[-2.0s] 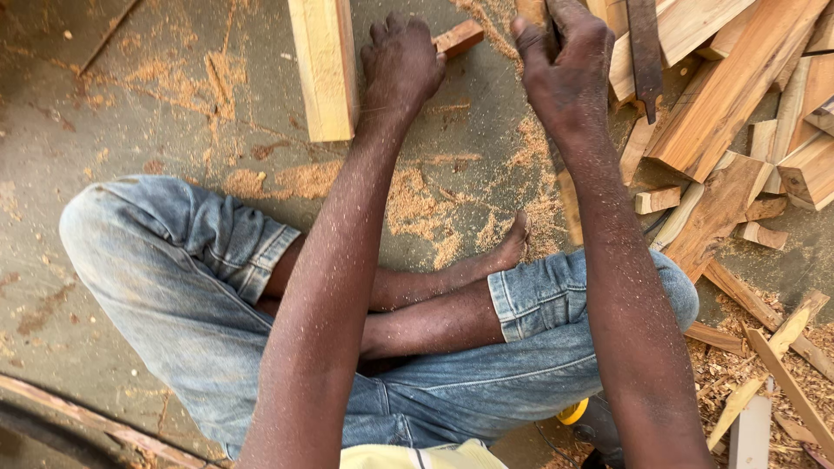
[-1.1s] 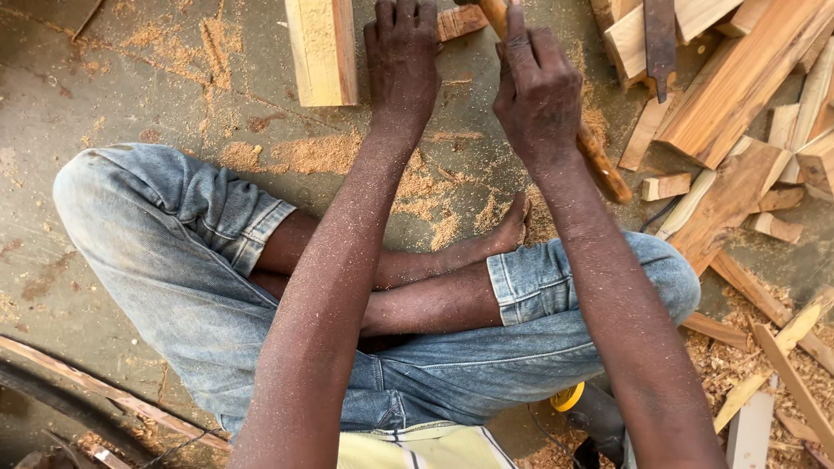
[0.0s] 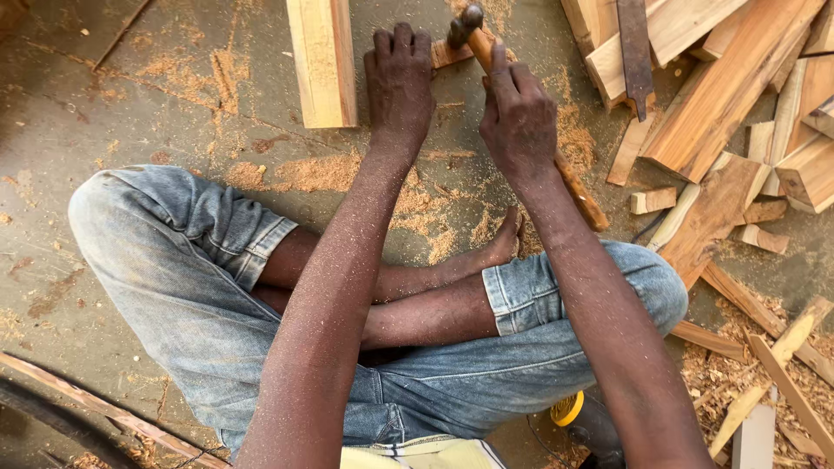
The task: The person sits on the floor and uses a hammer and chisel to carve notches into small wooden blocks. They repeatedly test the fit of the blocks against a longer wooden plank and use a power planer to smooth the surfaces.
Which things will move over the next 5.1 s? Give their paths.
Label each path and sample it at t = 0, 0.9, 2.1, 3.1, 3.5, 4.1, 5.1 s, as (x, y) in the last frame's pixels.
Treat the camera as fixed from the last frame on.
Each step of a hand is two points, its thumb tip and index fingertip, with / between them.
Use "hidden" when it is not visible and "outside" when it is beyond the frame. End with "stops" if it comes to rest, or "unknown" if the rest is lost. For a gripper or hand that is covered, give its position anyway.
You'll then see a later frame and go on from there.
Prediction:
small notched wooden block: (440, 53) (445, 77) (445, 52) (435, 44) (437, 24) (437, 37) (450, 129)
wooden-handled hammer: (524, 115) (554, 97) stops
flat metal file: (632, 29) (667, 12) (494, 99) (427, 64) (418, 45) (407, 74) (461, 127)
left hand: (411, 70)/(416, 33) (429, 95)/(431, 66) (423, 76)/(417, 63) (414, 56)/(410, 26) (416, 45)/(411, 25) (415, 55)/(412, 25) (445, 138)/(439, 85)
right hand: (492, 78)/(501, 37) (617, 36)/outside (501, 122)/(500, 95) (458, 100)/(467, 76) (452, 80)/(449, 68) (446, 109)/(454, 85) (487, 143)/(477, 150)

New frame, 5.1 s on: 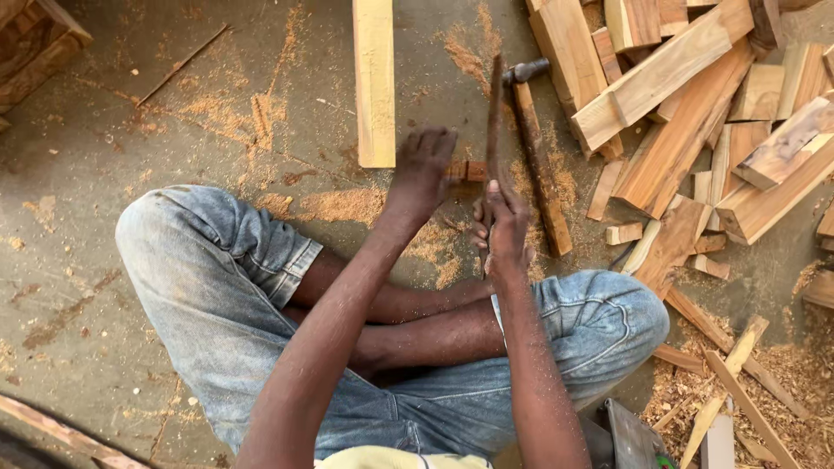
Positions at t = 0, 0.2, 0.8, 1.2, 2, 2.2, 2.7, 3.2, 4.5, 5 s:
small notched wooden block: (456, 171) (457, 160) (458, 115) (457, 109) (467, 102) (464, 102) (465, 105) (465, 107) (460, 139) (495, 331)
flat metal file: (493, 159) (471, 151) (466, 139) (465, 138) (458, 123) (459, 151) (460, 136) (460, 127) (524, 146) (530, 281)
left hand: (451, 178)/(450, 134) (446, 177)/(442, 151) (439, 122)/(444, 102) (442, 118)/(443, 98) (431, 119)/(439, 90) (434, 116)/(440, 89) (429, 123)/(440, 92) (433, 123)/(442, 96) (449, 154)/(449, 126) (462, 302)/(475, 253)
right hand: (493, 180)/(482, 187) (477, 181)/(473, 166) (467, 170)/(472, 150) (467, 170)/(471, 153) (458, 152)/(456, 139) (461, 173)/(457, 165) (464, 169)/(467, 149) (463, 162)/(467, 144) (518, 189)/(515, 180) (560, 390)/(497, 339)

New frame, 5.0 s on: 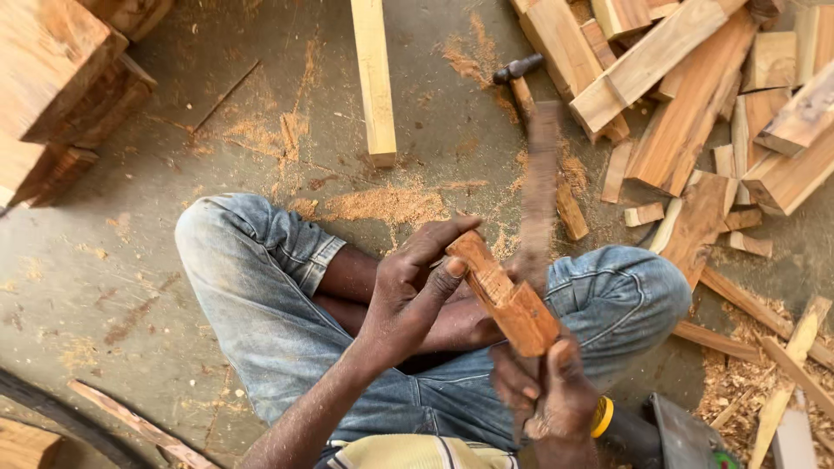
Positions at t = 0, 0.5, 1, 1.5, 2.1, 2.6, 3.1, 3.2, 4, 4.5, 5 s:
small notched wooden block: (502, 292) (501, 342) (515, 333) (523, 317) (522, 300) (528, 244) (463, 160) (458, 158) (461, 87) stops
wooden-handled hammer: (547, 150) (547, 150) (547, 150) (547, 150) (547, 150) (547, 150) (547, 150) (547, 150) (531, 140) (522, 147) (518, 147)
flat metal file: (534, 248) (532, 292) (557, 285) (570, 270) (592, 252) (585, 229) (567, 96) (591, 81) stops
left hand: (464, 261)/(474, 219) (467, 335)/(447, 282) (475, 340)/(454, 287) (485, 327)/(475, 287) (465, 322)/(507, 283) (497, 282)/(482, 232) (459, 182)/(450, 151) (455, 176)/(447, 143) (436, 103)/(447, 75) (438, 95)/(445, 69) (434, 96)/(444, 69)
right hand: (570, 345)/(510, 307) (581, 361)/(509, 340) (601, 343)/(528, 330) (608, 321)/(538, 317) (568, 344)/(548, 293) (542, 306)/(547, 252) (564, 129)/(566, 134) (579, 107)/(588, 105) (518, 111)/(532, 87) (492, 118)/(508, 81) (489, 120)/(503, 85)

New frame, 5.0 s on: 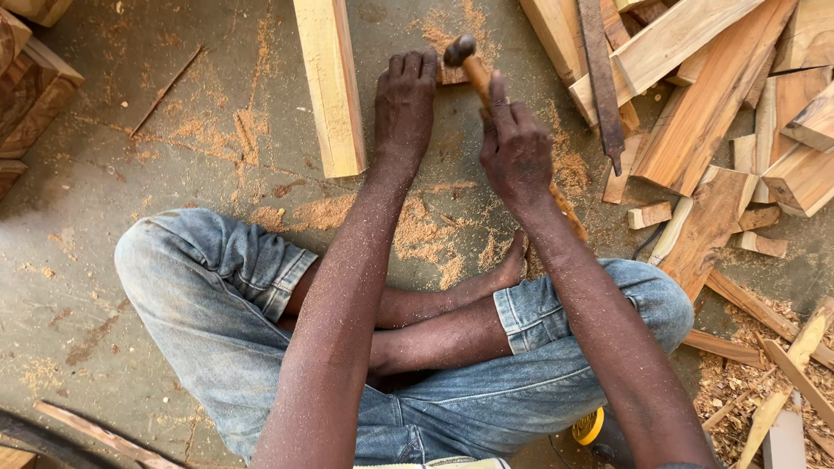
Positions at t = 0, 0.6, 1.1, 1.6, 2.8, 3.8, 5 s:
wooden-handled hammer: (519, 143) (514, 144) (514, 144) (557, 114) (620, 123) (525, 129) (542, 127)
left hand: (419, 86)/(428, 55) (418, 83)/(424, 55) (417, 84)/(425, 55) (415, 85)/(423, 52) (436, 90)/(438, 57) (407, 75)/(422, 69) (423, 60)/(406, 52)
right hand: (483, 117)/(497, 76) (478, 122)/(493, 82) (481, 119)/(496, 77) (530, 77)/(545, 46) (606, 69)/(634, 54) (495, 111)/(514, 73) (538, 85)/(569, 59)

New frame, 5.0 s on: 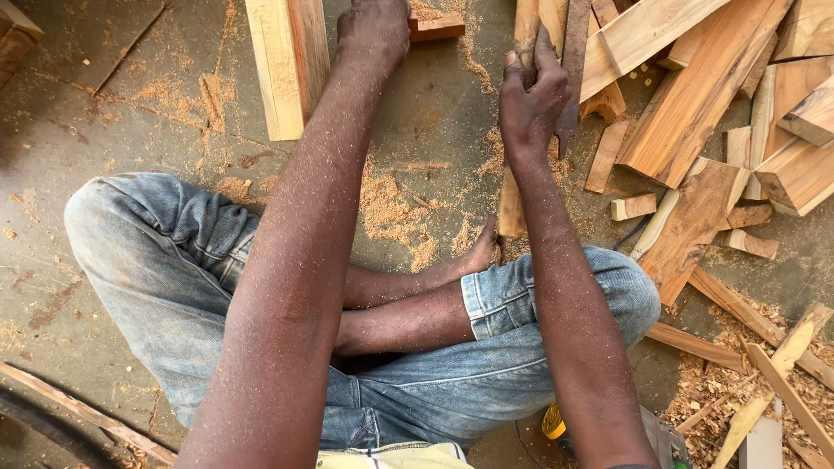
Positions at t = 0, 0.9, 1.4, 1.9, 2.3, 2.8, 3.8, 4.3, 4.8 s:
small notched wooden block: (422, 27) (423, 42) (417, 51) (405, 44) (405, 44) (407, 46) (406, 48) (416, 103) (417, 63)
wooden-handled hammer: (519, 104) (508, 103) (494, 90) stops
flat metal file: (575, 52) (575, 52) outside (426, 84) (422, 94) (419, 73) (411, 85) (475, 127) (431, 107)
left hand: (398, 26)/(380, 17) (383, 50)/(399, 30) (381, 70)/(398, 30) (371, 63)/(387, 21) (379, 54)/(386, 16) (385, 54)/(389, 22) (383, 60)/(390, 26) (420, 128)/(384, 88) (407, 92)/(388, 63)
right hand: (514, 58)/(548, 31) (515, 55)/(523, 47) (558, 52)/(572, 28) (432, 111)/(438, 83) (425, 119)/(436, 92) (420, 99)/(430, 74) (416, 113)/(424, 84) (474, 153)/(488, 126) (433, 131)/(425, 122)

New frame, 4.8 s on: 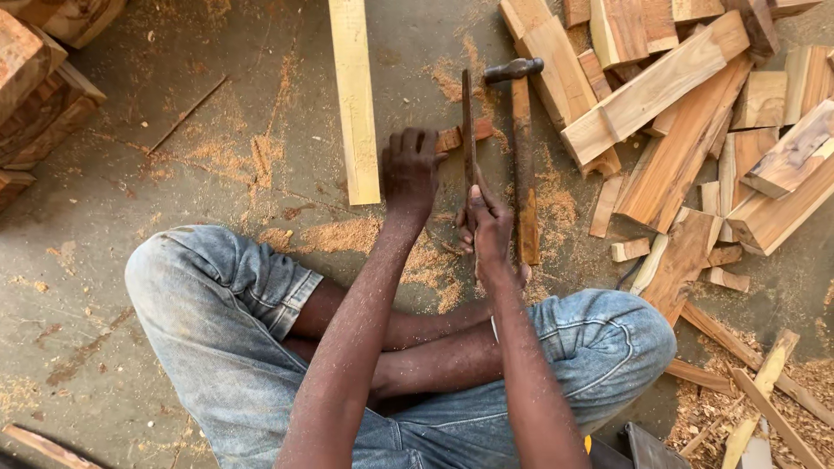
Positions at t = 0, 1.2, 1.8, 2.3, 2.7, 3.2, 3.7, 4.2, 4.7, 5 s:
small notched wooden block: (455, 135) (447, 129) (449, 123) (460, 115) (453, 126) (526, 320) (551, 368) (569, 379) (551, 370) (484, 357)
flat metal file: (470, 172) (459, 163) (460, 153) (469, 128) (506, 199) (584, 132) (613, 171) (664, 296) (658, 274) (621, 229)
left hand: (444, 158)/(430, 135) (420, 143)/(425, 111) (420, 140)/(429, 111) (430, 139)/(437, 114) (422, 143)/(431, 117) (488, 342)/(484, 287) (500, 391)/(500, 343) (530, 413)/(516, 354) (495, 391)/(518, 374) (416, 387)/(474, 370)
right hand: (475, 192)/(463, 183) (463, 190)/(466, 173) (463, 176)/(456, 197) (467, 164)/(461, 163) (492, 229)/(484, 212) (561, 165)/(587, 144) (582, 187)/(588, 160) (619, 403)/(629, 334) (602, 401)/(606, 330) (519, 353)/(500, 326)

